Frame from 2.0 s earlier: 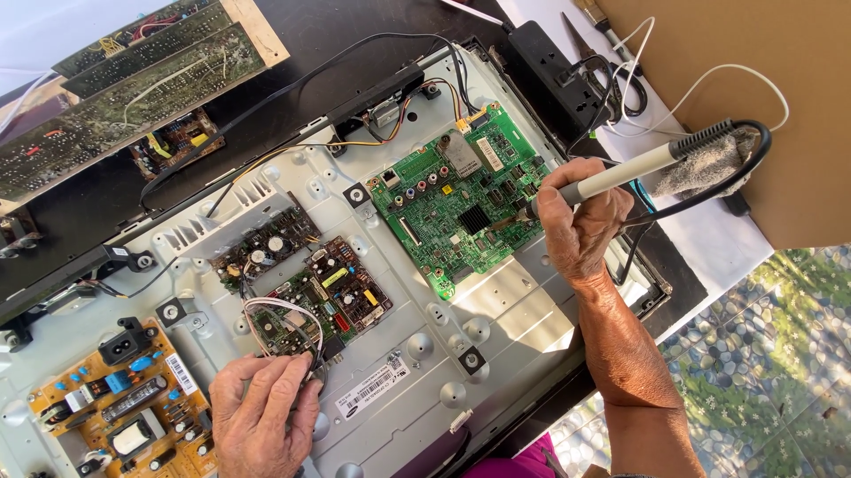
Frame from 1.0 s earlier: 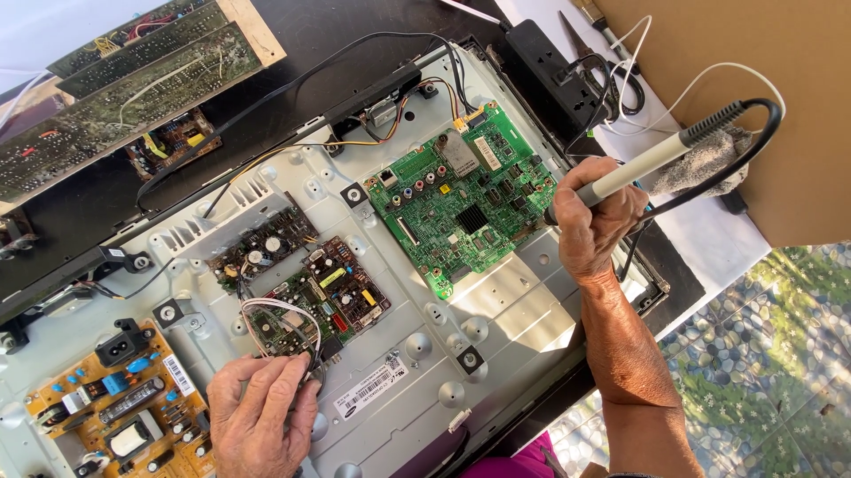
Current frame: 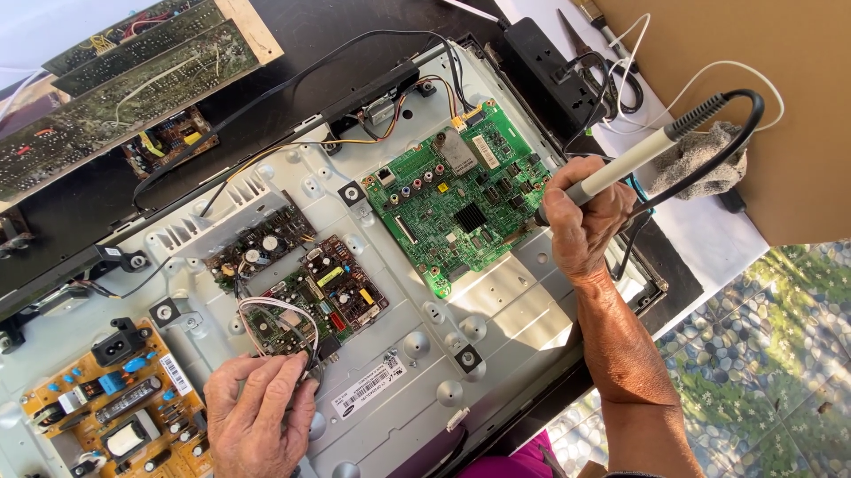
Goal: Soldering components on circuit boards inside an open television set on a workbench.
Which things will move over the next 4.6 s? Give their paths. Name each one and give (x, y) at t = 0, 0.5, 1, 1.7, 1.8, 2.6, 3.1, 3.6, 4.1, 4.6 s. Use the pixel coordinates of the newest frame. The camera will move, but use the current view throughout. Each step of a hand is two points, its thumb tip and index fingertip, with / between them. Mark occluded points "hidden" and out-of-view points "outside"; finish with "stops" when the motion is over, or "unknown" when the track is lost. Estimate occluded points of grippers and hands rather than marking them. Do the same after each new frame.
grey and white soldering iron: (606, 177) (607, 178) (610, 174) (614, 172) (616, 170) (611, 163) (623, 160) (623, 156) (628, 154) (630, 165)
right hand: (558, 194)/(553, 192) (561, 194)/(557, 195) (564, 194)/(564, 191) (568, 190)/(563, 191) (568, 188)/(566, 188) (566, 186)/(564, 183) (571, 179)/(568, 184) (576, 175)/(572, 182) (578, 172)/(572, 176) (580, 182)/(578, 186)

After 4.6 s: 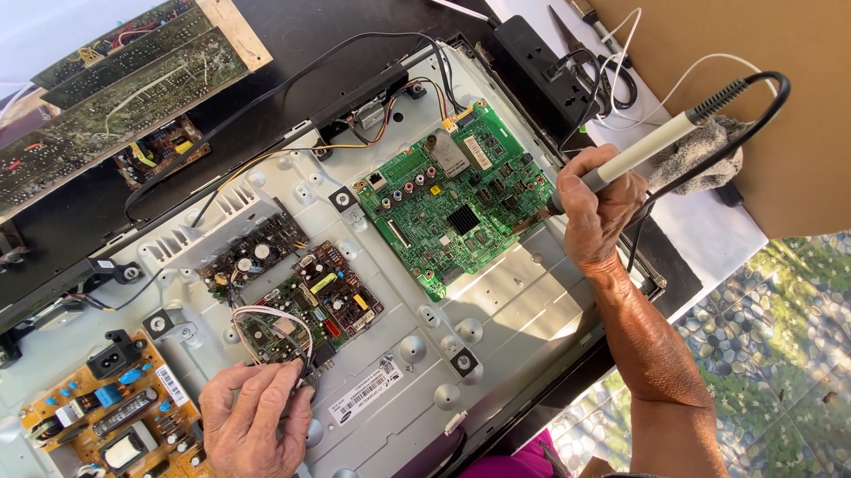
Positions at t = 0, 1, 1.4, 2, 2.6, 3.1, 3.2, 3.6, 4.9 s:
grey and white soldering iron: (621, 163) (616, 163) (611, 160) (608, 160) (612, 155) (609, 155) (608, 156) (601, 153) (638, 243)
right hand: (572, 182)/(570, 186) (563, 180)/(558, 185) (559, 182)/(558, 183) (555, 178)/(552, 183) (558, 175)/(553, 177) (556, 173)/(554, 175) (556, 173)/(555, 175) (549, 168)/(547, 172) (583, 245)/(580, 226)

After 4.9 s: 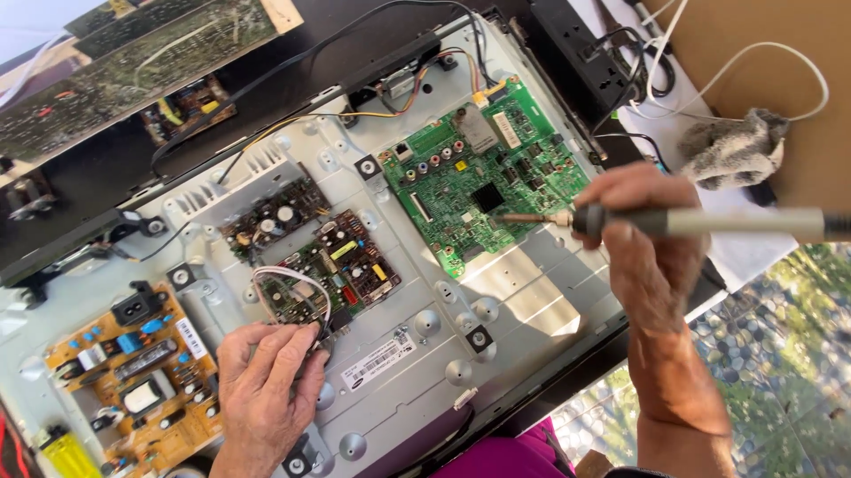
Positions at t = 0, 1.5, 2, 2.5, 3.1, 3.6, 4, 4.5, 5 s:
grey and white soldering iron: (678, 222) (623, 302) (565, 305) (607, 288) (554, 247) (565, 247) (585, 235) (534, 440) (448, 401)
left hand: (324, 350)/(313, 327) (587, 471)/(598, 416) unknown
right hand: (619, 222)/(617, 203) (527, 438)/(507, 413) (468, 428)/(456, 400) (511, 392)/(499, 361) (455, 320)/(459, 301) (471, 300)/(479, 286) (508, 284)/(517, 259) outside/(479, 469) outside

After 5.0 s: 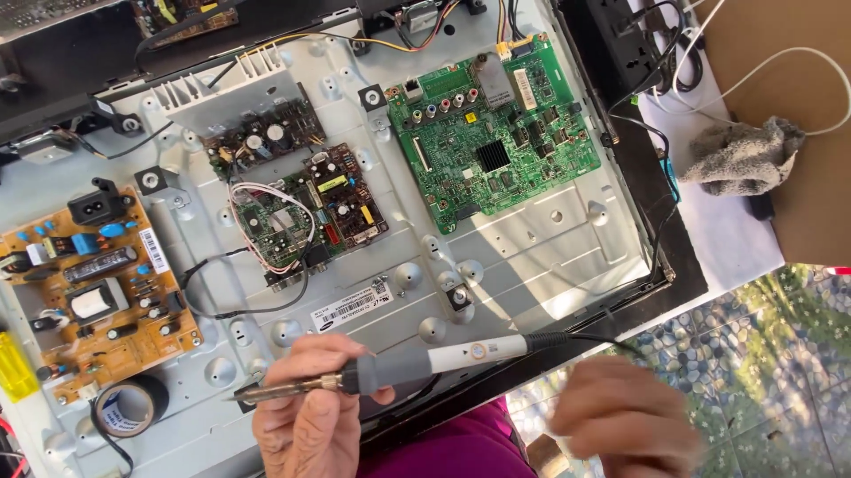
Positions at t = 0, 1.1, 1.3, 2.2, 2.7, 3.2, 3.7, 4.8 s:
grey and white soldering iron: (419, 362) hidden hidden (591, 95) (591, 95) (591, 95) (591, 95) hidden
left hand: (326, 390)/(336, 357) (423, 392)/(441, 379) (419, 391)/(439, 379) (398, 385)/(411, 373) (406, 387)/(421, 376) (404, 382)/(416, 374) (401, 382)/(413, 372) outside/(412, 450)

